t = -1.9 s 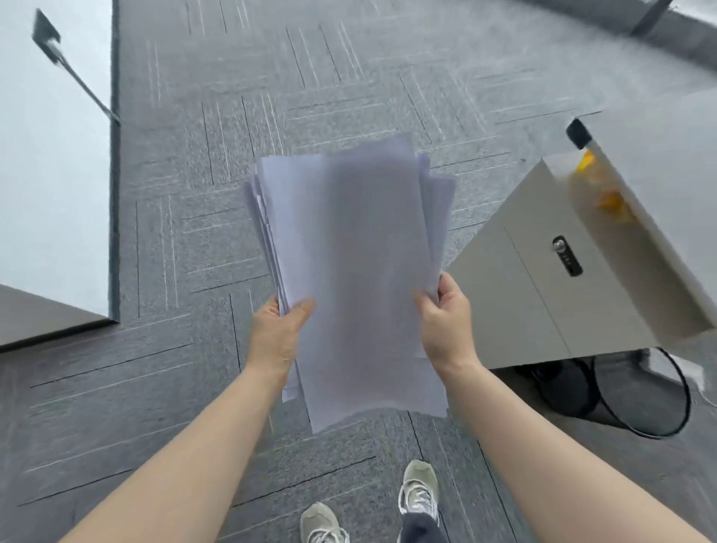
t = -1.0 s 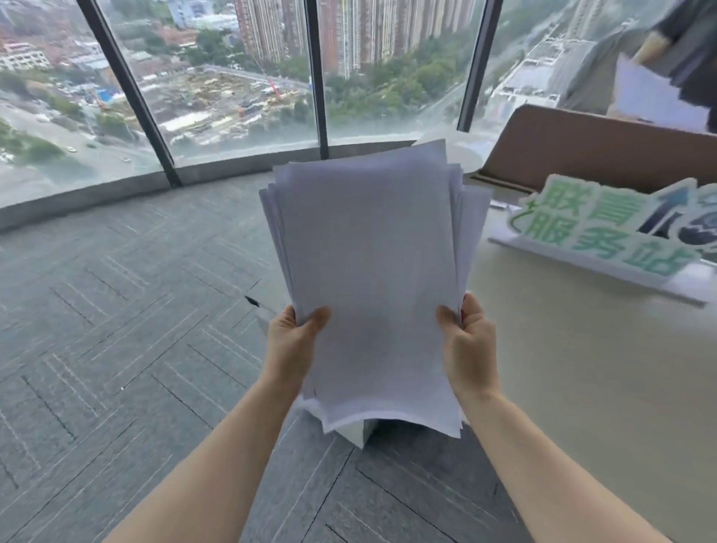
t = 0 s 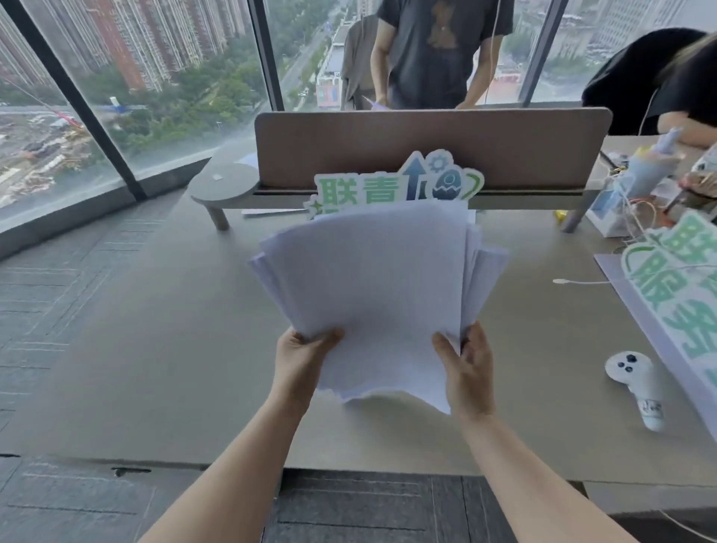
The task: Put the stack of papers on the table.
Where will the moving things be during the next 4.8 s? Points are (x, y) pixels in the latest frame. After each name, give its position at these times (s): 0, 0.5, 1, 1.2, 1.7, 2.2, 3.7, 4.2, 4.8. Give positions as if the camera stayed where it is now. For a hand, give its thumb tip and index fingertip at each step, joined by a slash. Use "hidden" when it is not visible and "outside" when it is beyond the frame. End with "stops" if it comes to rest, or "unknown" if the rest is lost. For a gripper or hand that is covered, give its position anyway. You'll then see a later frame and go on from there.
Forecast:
stack of white papers: (379, 302) (392, 323) (387, 332) (389, 333) (386, 338) (367, 301) (363, 332) (360, 333) (360, 341)
left hand: (342, 334)/(336, 329) (355, 338)/(349, 329) (353, 338)/(346, 322) (346, 333)/(341, 320) (348, 345)/(341, 340) (337, 285)/(330, 292) (314, 363)/(305, 344) (303, 347)/(297, 331) (277, 296)/(270, 313)
right hand: (432, 334)/(440, 322) (448, 335)/(453, 335) (446, 324)/(452, 306) (448, 326)/(458, 305) (442, 346)/(446, 326) (437, 316)/(475, 268) (420, 367)/(431, 340) (429, 343)/(430, 328) (457, 311)/(450, 307)

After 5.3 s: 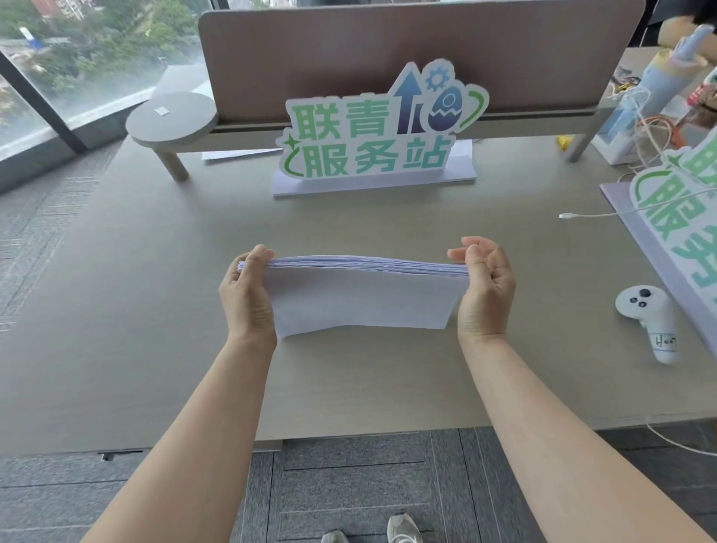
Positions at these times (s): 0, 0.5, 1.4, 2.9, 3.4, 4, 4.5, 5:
stack of white papers: (361, 294) (363, 290) (360, 281) (295, 297) (242, 273) (179, 258) (175, 266) (179, 269)
left hand: (266, 248)/(270, 260) (250, 240)/(274, 254) (287, 275)/(281, 262) (254, 337)/(243, 327) (157, 313)/(166, 304) (122, 291)/(125, 287) stops
right hand: (474, 247)/(462, 244) (428, 285)/(443, 264) (439, 284)/(435, 278) (354, 293)/(346, 285) (300, 262)/(289, 255) (233, 255)/(233, 257) (229, 257)/(226, 258) (235, 259)/(236, 264)

